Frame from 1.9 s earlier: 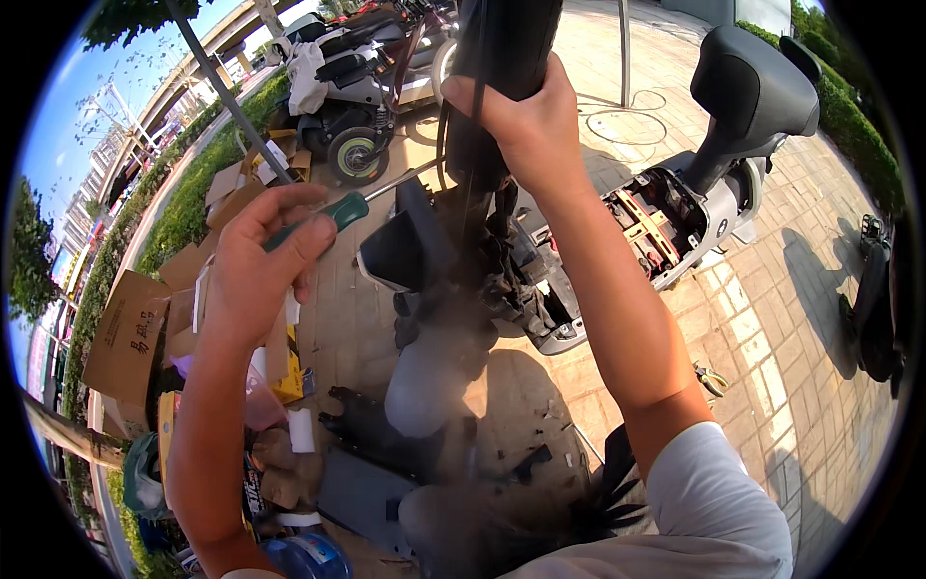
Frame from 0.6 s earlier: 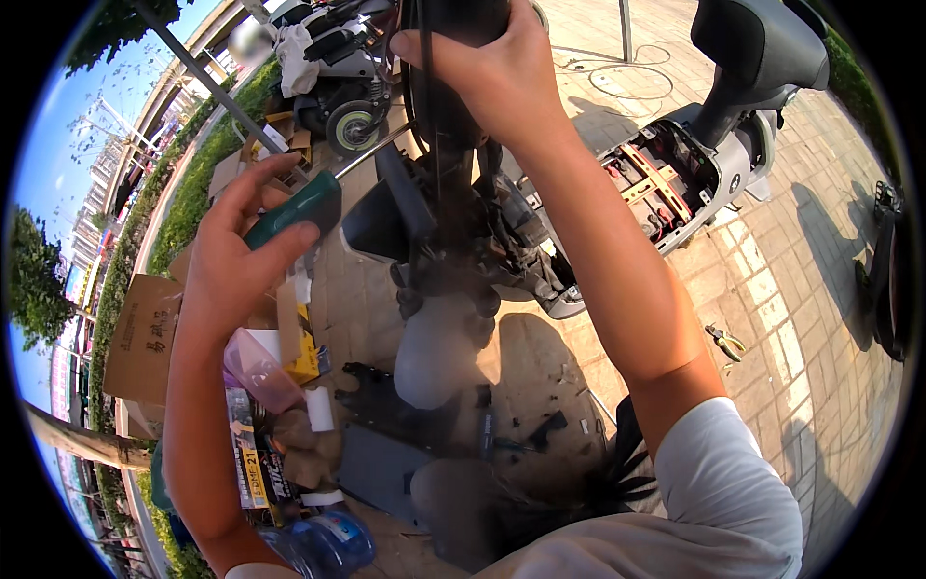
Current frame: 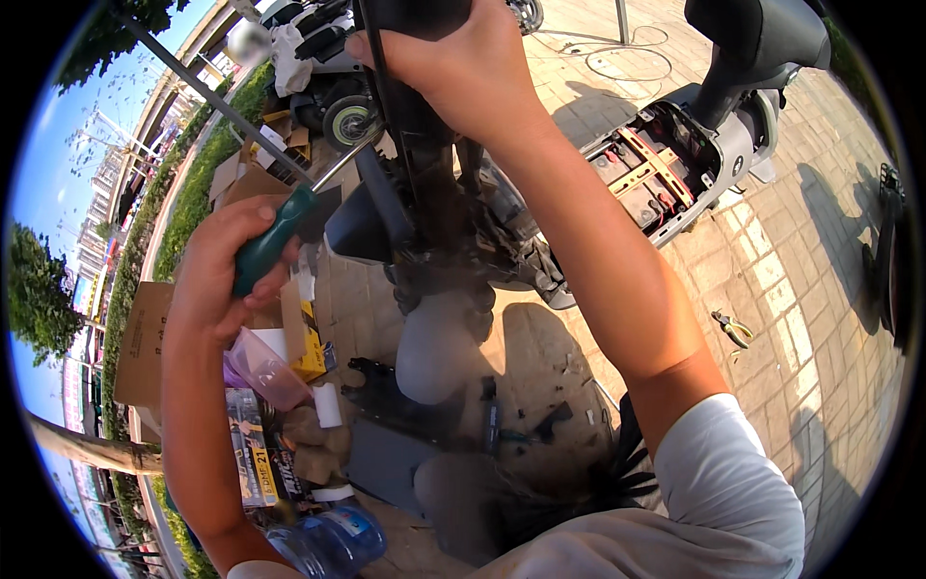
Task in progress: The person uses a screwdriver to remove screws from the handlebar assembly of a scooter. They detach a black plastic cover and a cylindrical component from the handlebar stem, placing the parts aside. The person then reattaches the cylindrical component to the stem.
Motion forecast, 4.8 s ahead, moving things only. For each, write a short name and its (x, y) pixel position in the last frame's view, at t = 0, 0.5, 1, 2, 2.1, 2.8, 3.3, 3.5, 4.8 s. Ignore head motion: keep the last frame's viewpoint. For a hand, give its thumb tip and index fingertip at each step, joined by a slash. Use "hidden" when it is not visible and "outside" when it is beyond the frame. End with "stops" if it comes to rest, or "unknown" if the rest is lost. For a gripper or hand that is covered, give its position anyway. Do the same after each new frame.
green-handled screwdriver: (294, 210) (295, 201) (277, 223) (190, 291) (238, 319) (655, 353) (643, 390) stops
black plastic half-collar: hidden hidden hidden hidden hidden (485, 387) (487, 385) (487, 388) (504, 365)
black scooter handlebar stem with cover: (422, 26) (422, 30) outside hidden hidden hidden hidden hidden hidden
left hand: (269, 209)/(298, 205) (290, 225)/(299, 204) (300, 193)/(323, 220) (254, 227)/(265, 227) (227, 280)/(255, 273) (471, 429)/(467, 422) (481, 403)/(483, 390) (482, 404)/(482, 396) (526, 398)/(474, 328)
right hand: (369, 19)/outside (372, 22)/outside (385, 37)/(428, 8) (438, 41)/(470, 19) (497, 76)/(529, 51) (644, 349)/(653, 352) (634, 385)/(636, 377) (611, 405)/(610, 399) (536, 384)/(516, 370)

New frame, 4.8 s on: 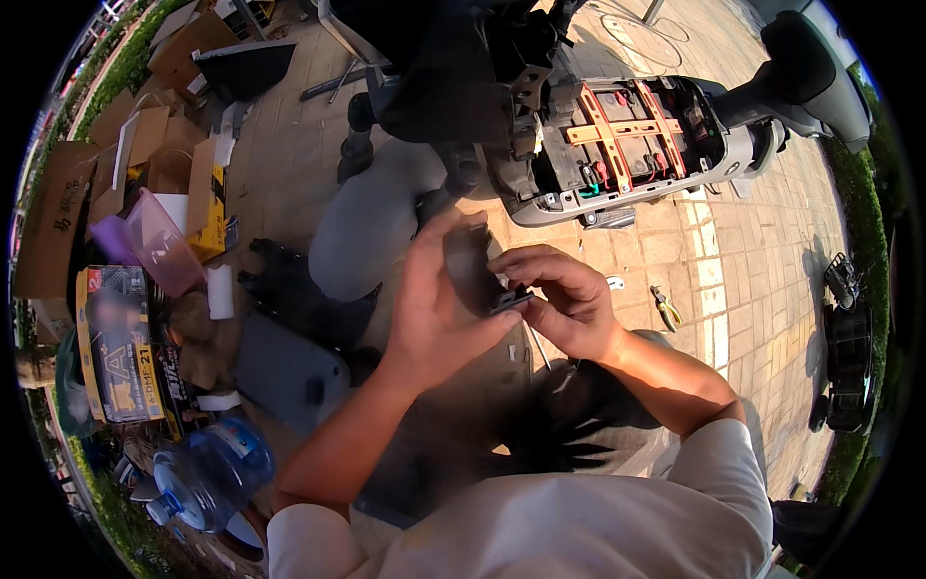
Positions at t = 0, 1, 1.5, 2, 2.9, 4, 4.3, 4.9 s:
black plastic half-collar: (477, 271) (259, 294) (268, 279) (374, 262) (467, 201) (531, 133) (535, 134) (560, 154)
black plastic half-collar: hidden hidden (360, 341) (462, 253) (651, 142) (587, 154) (580, 153) (595, 154)
left hand: (513, 318)/(461, 210) (287, 297)/(238, 268) (295, 287)/(240, 243) (400, 322)/(371, 209) (493, 268)/(478, 150) (474, 82)/(563, 97) (478, 75)/(568, 98) (466, 85)/(560, 114)
right hand: (523, 303)/(510, 279) (388, 355)/(385, 354) (402, 343)/(388, 351) (475, 310)/(477, 278) (621, 181)/(632, 114) (574, 166)/(592, 123) (566, 167)/(579, 129) (630, 119)/(641, 90)

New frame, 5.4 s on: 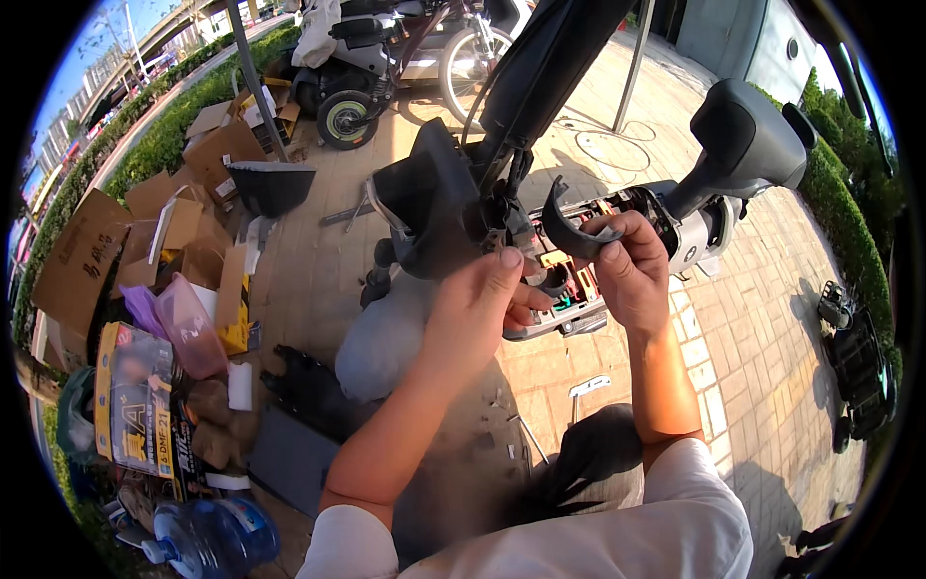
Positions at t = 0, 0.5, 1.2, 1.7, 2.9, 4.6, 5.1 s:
black plastic half-collar: (570, 234) (522, 177) (508, 159) (496, 147) (492, 149) (502, 149) (500, 144)
left hand: (512, 246)/(534, 277) (463, 105)/(463, 91) (488, 173)/(470, 148) (481, 93)/(491, 96) (466, 146)/(475, 98) (471, 125)/(483, 105) (486, 6)/(527, 45)
right hand: (613, 250)/(605, 231) (570, 173)/(554, 162) (535, 166)/(529, 154) (503, 158)/(519, 156) (507, 169)/(513, 167) (476, 140)/(518, 106) (473, 135)/(512, 102)

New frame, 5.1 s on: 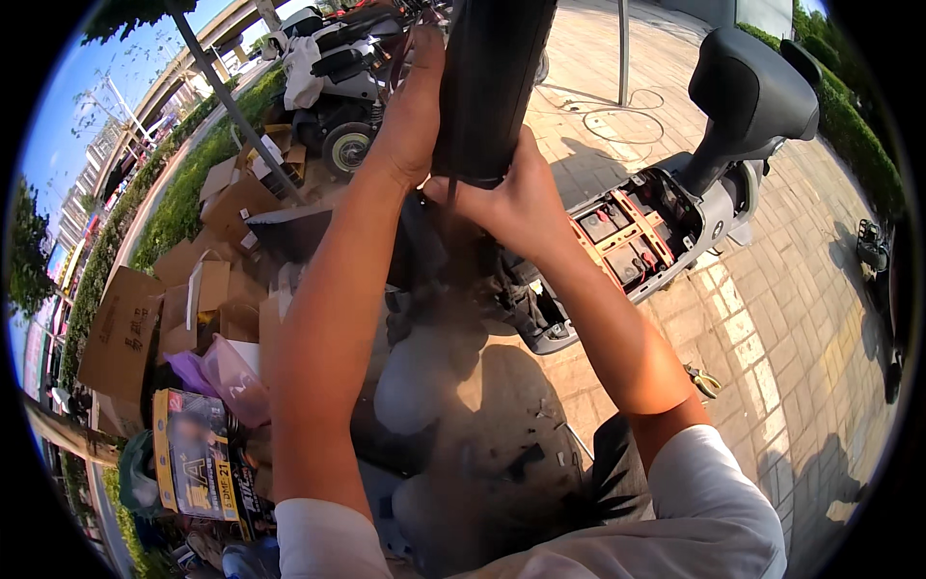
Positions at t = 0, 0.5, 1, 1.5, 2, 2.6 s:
black scooter handlebar stem with cover: (489, 87) (501, 91) (487, 68) (486, 111) (506, 97) (503, 172)
left hand: (411, 37)/(477, 60) (420, 41)/(467, 56) (468, 193)/(478, 130) (454, 170)/(445, 134) (457, 190)/(447, 145) (420, 159)/(415, 121)
right hand: (435, 184)/(476, 129) (447, 193)/(474, 139) (493, 164)/(513, 93) (503, 143)/(495, 94) (507, 17)/(442, 24) (474, 6)/(463, 40)

